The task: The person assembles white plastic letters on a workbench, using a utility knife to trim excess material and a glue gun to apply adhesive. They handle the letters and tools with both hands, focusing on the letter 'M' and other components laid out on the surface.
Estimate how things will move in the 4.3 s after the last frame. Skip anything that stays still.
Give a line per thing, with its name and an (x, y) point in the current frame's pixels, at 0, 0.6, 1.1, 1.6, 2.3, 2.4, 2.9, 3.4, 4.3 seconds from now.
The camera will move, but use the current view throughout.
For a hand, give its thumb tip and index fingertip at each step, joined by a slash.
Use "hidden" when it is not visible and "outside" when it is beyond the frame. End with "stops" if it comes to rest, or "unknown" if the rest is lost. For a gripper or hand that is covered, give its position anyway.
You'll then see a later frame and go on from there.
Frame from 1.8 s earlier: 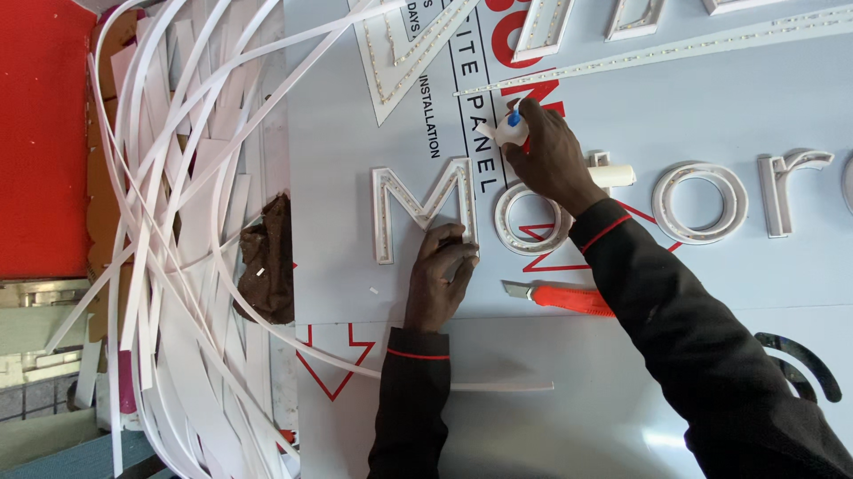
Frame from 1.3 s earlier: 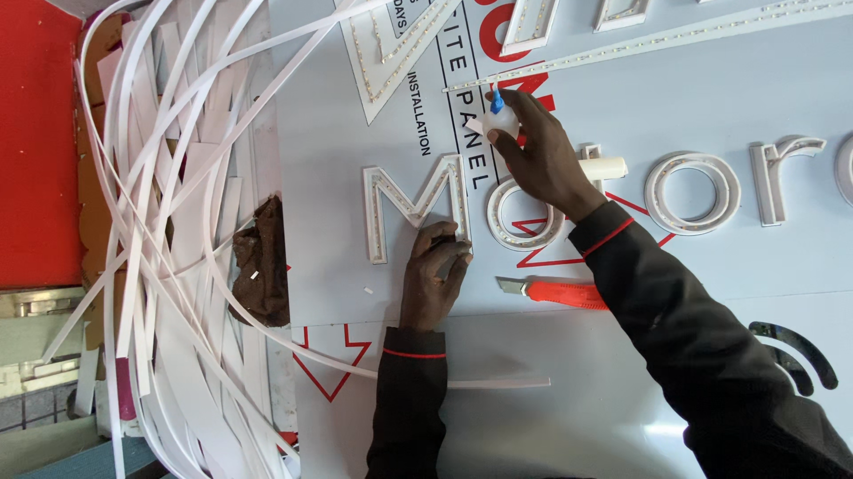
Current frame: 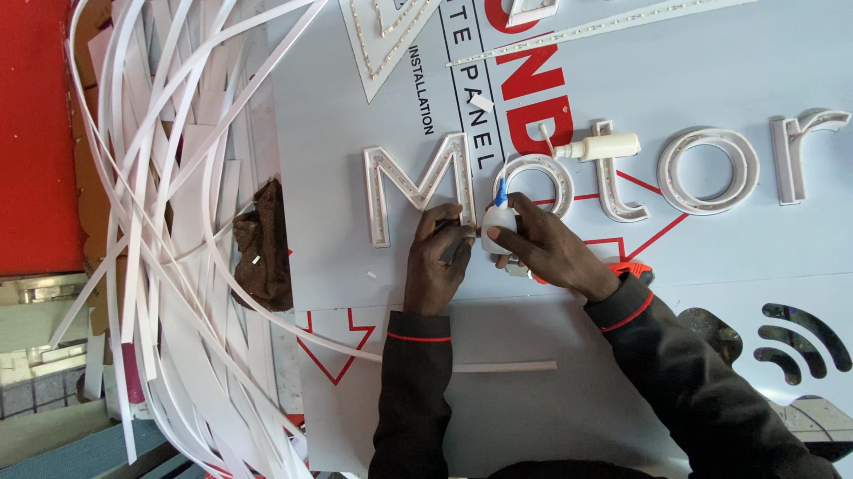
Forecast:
white glue bottle with blue nozzle: (498, 228) (524, 190) (506, 155) (484, 144) (427, 189) (426, 195) (423, 193) (422, 194) (416, 172)
left hand: (470, 237)/(474, 232) (469, 238)/(475, 231) (470, 237)/(476, 229) (468, 236)/(475, 231) (466, 248)/(475, 243) (465, 255)/(477, 224) (464, 248)/(476, 223) stops
right hand: (491, 232)/(487, 218) (515, 199)/(502, 167) (489, 170)/(502, 145) (461, 155)/(462, 125) (415, 198)/(405, 182) (413, 205)/(412, 191) (410, 197)/(407, 185) (412, 198)/(402, 187) (410, 175)/(400, 172)

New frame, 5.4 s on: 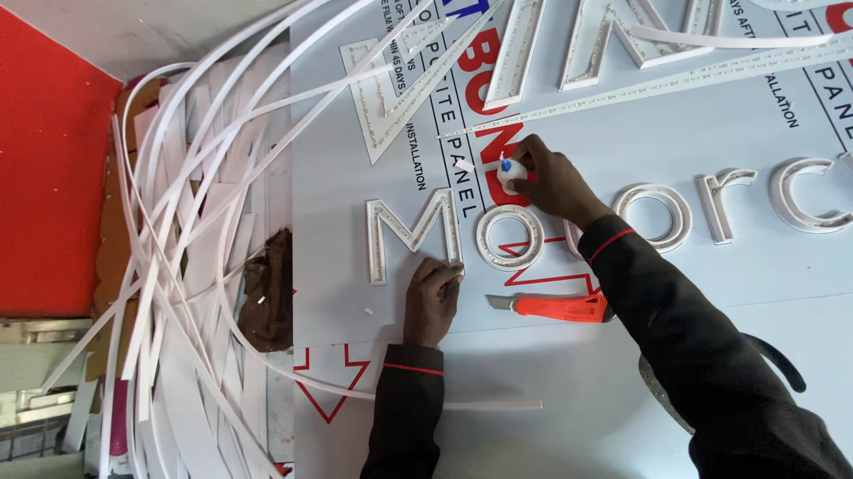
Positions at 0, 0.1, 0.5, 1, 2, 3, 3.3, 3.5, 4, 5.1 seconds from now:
small cream spray bottle: hidden hidden (583, 209) (543, 254) hidden hidden (531, 234) (555, 237) (617, 245) (622, 242)
left hand: (459, 274)/(464, 269) (459, 274)/(464, 270) (457, 272)/(463, 271) (455, 274)/(462, 271) (455, 274)/(464, 268) (451, 280)/(461, 273) (454, 279)/(464, 273) (453, 281)/(462, 272) (453, 278)/(461, 274) (445, 260)/(456, 247)
right hand: (512, 187)/(519, 159) (522, 193)/(521, 157) (581, 224)/(585, 197) (551, 252)/(530, 242) (456, 215)/(484, 232) (477, 208)/(490, 232) (526, 222)/(521, 250) (552, 229)/(542, 256) (617, 234)/(597, 254) (621, 239)/(613, 253)

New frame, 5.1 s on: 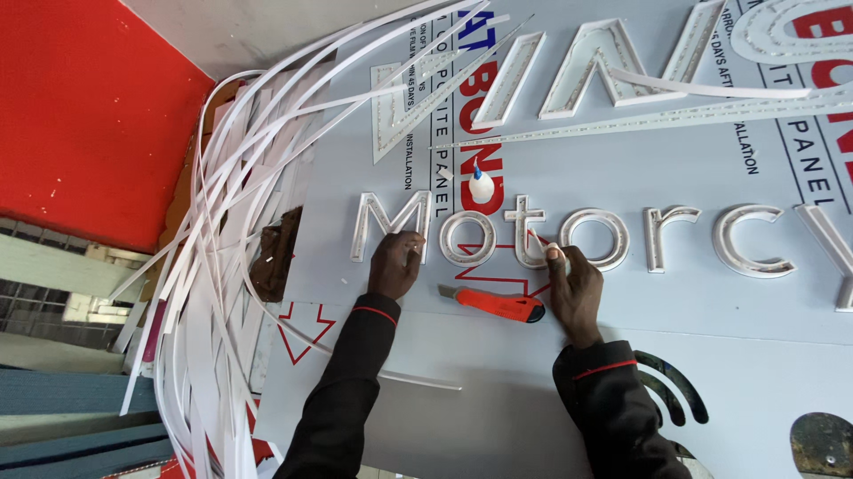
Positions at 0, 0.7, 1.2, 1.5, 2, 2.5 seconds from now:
left hand: (412, 250)/(422, 240) (424, 233)/(421, 230) (425, 234)/(419, 225) (426, 232)/(425, 226) stops

